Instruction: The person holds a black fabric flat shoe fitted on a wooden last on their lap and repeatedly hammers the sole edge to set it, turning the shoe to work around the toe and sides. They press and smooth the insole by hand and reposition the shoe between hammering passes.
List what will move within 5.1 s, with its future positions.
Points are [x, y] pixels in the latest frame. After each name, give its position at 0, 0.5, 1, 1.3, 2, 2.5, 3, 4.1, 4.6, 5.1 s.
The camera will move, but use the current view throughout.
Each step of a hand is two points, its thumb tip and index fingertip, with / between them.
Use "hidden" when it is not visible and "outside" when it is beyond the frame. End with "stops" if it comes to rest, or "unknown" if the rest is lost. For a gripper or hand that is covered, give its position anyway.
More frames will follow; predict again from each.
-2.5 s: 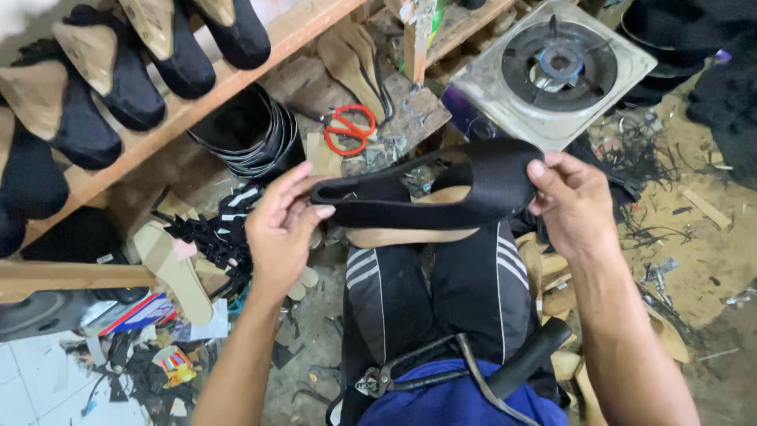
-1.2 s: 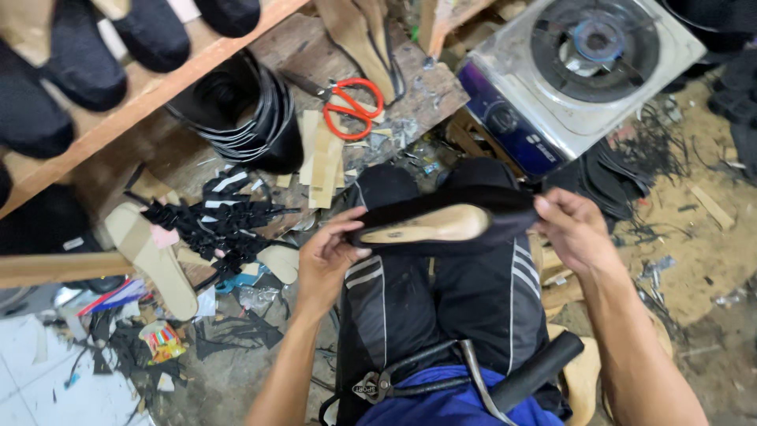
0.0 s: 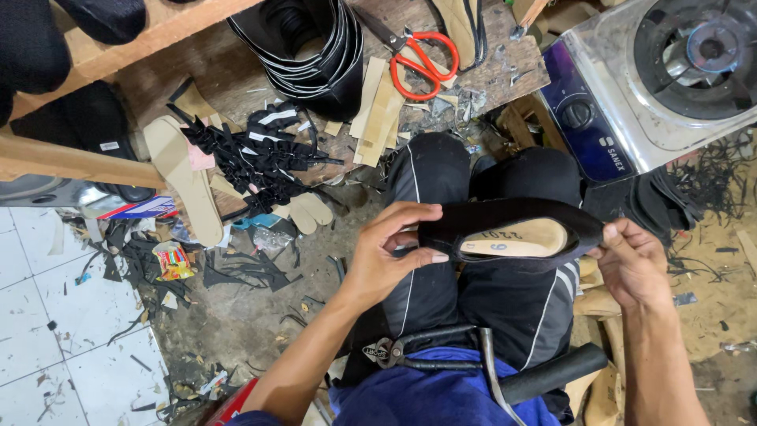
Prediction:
black flat shoe on wooden last: [511, 233] [513, 226] [504, 228] [505, 239] [520, 175] [518, 152] [573, 176] [681, 281] [675, 154] [704, 163]
metal lasting pincers: [414, 349] [414, 349] [414, 349] [414, 349] [430, 335] [492, 285] hidden [606, 202] [592, 132] [600, 148]
left hand: [435, 256]/[437, 217] [443, 255]/[444, 219] [415, 242]/[426, 209] [523, 308]/[530, 263] [544, 141]/[528, 48] [543, 120]/[516, 35] [591, 164]/[587, 74] [702, 289]/outside [666, 152]/[755, 67] [679, 160]/outside
right hand: [610, 227]/[607, 233] [612, 220]/[610, 226] [606, 230]/[605, 233] [619, 252]/[617, 256] [463, 412]/[465, 387] [535, 373]/[530, 351] outside [751, 373]/outside [715, 233]/[743, 196] [719, 222]/outside

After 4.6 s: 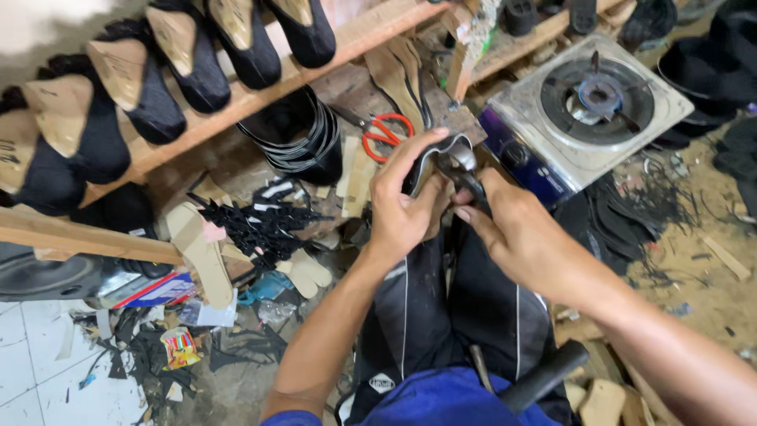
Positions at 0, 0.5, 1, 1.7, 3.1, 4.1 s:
black flat shoe on wooden last: [433, 178] [447, 180] [450, 200] [472, 267] [472, 273] [452, 217]
metal lasting pincers: [466, 178] [469, 185] [463, 217] [535, 248] [490, 384] [492, 357]
left hand: [436, 178]/[439, 136] [444, 181]/[451, 143] [445, 195]/[462, 167] [478, 203]/[474, 171] [472, 255]/[457, 225] [431, 219]/[442, 207]
right hand: [467, 214]/[471, 193] [460, 207]/[476, 188] [461, 245]/[480, 237] [528, 270]/[527, 263] [504, 363]/[501, 356] [485, 301]/[507, 237]

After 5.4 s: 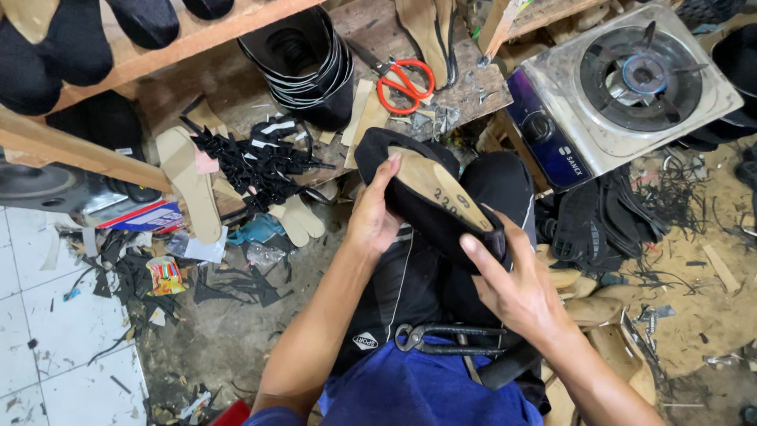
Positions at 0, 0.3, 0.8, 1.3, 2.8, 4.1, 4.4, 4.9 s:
black flat shoe on wooden last: [432, 199] [429, 203] [427, 204] [428, 236] [493, 188] [474, 167] [496, 150] [493, 156]
metal lasting pincers: [444, 340] [444, 340] [444, 340] [444, 340] [449, 345] [544, 200] [550, 174] [564, 192]
left hand: [391, 159]/[405, 155] [386, 166]/[400, 164] [388, 161]/[407, 159] [410, 203]/[417, 191] [486, 228]/[475, 174] [500, 185]/[515, 152] [509, 162]/[533, 125] [536, 158]/[536, 138]
right hand: [484, 275]/[466, 236] [480, 253]/[454, 236] [470, 263]/[440, 238] [504, 254]/[498, 226] [454, 326]/[453, 305] [513, 219]/[527, 218] [520, 206]/[538, 208] [533, 220]/[550, 216]

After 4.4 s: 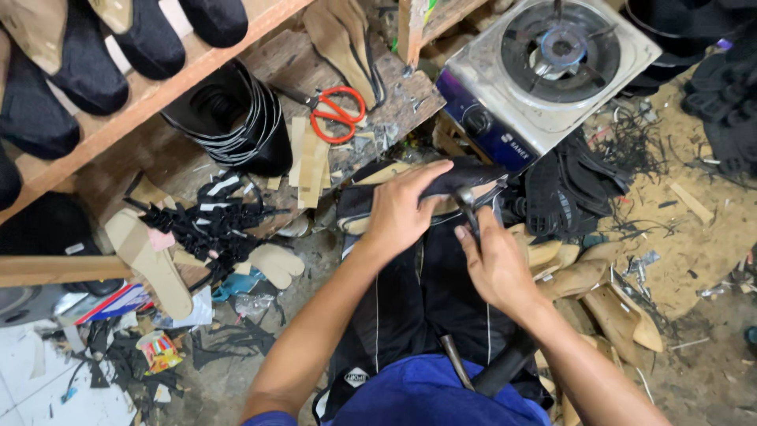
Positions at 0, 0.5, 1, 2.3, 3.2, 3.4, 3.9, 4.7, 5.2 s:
black flat shoe on wooden last: [420, 189] [421, 194] [428, 196] [384, 250] [385, 208] [393, 207] [398, 212] [420, 254] [400, 223]
metal lasting pincers: [468, 211] [481, 228] [490, 203] [395, 310] [377, 251] [378, 256] [406, 270] [400, 346] [400, 346]
left hand: [436, 197]/[446, 160] [460, 188]/[457, 166] [453, 202]/[466, 162] [347, 294]/[335, 269] [345, 244]/[344, 211] [353, 227]/[351, 204] [360, 257]/[351, 208] [350, 275]/[332, 245] [394, 243]/[402, 218]
right hand: [461, 232]/[479, 230] [473, 247]/[489, 238] [472, 216]/[477, 205] [386, 337]/[385, 318] [370, 270]/[383, 262] [377, 280]/[386, 265] [393, 295]/[391, 271] [460, 227]/[457, 216] [409, 301]/[427, 267]

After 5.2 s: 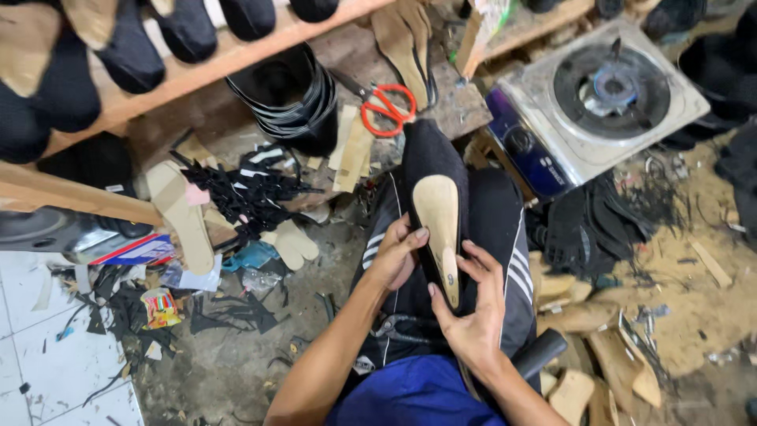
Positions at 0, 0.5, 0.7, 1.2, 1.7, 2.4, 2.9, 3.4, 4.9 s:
black flat shoe on wooden last: [435, 213] [565, 167] [628, 106] [652, 77] [565, 146] [526, 184] [574, 180] [579, 173] [574, 176]
metal lasting pincers: [414, 329] [436, 318] [433, 346] [419, 317] [409, 330] [433, 349] [694, 176] [670, 157] [634, 213]
left hand: [425, 232]/[434, 211] [439, 312]/[446, 278] [430, 346]/[434, 333] [425, 296]/[434, 283] [441, 209]/[448, 187] [556, 192]/[574, 133] [600, 167]/[613, 133] [607, 173]/[624, 141] [585, 192]/[621, 145]
right hand: [432, 286]/[457, 255] [588, 203]/[581, 190] [648, 113]/[650, 110] [682, 71]/[684, 74] [630, 173]/[596, 167] [425, 342]/[430, 333] [620, 188]/[650, 187] [626, 178]/[646, 166] [607, 214]/[590, 225]

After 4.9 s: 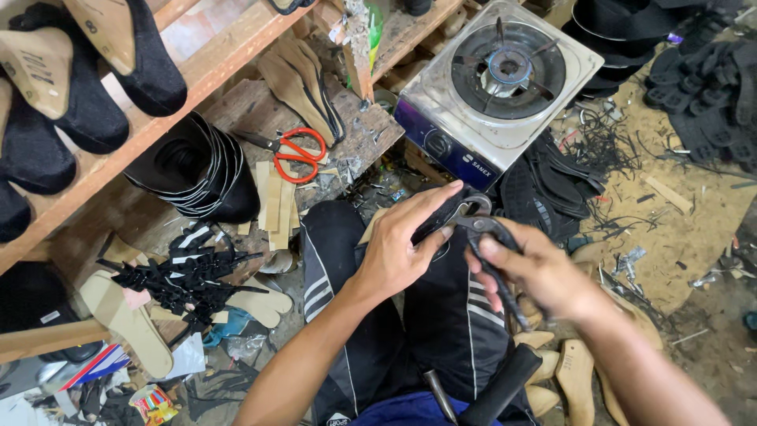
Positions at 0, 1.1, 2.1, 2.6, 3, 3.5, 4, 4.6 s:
black flat shoe on wooden last: [428, 222] [410, 248] [422, 232] [418, 237] [419, 244] [417, 246] [410, 262] [374, 290]
metal lasting pincers: [491, 246] [459, 247] [469, 225] [469, 225] [464, 224] [480, 221] [443, 254] [390, 413]
black-handled metal hammer: [502, 388] [502, 388] [502, 388] [502, 388] [502, 388] [502, 388] [502, 388] [525, 419]
left hand: [447, 232]/[457, 184] [439, 246]/[445, 195] [442, 217]/[445, 187] [438, 217]/[443, 195] [438, 215]/[443, 191] [442, 212]/[445, 193] [430, 218]/[449, 190] [364, 238]/[376, 209]
right hand: [477, 244]/[470, 256] [497, 283]/[485, 264] [505, 252]/[501, 240] [486, 256]/[497, 245] [481, 253]/[495, 243] [482, 243]/[483, 232] [438, 299]/[460, 293] [545, 414]/[513, 399]

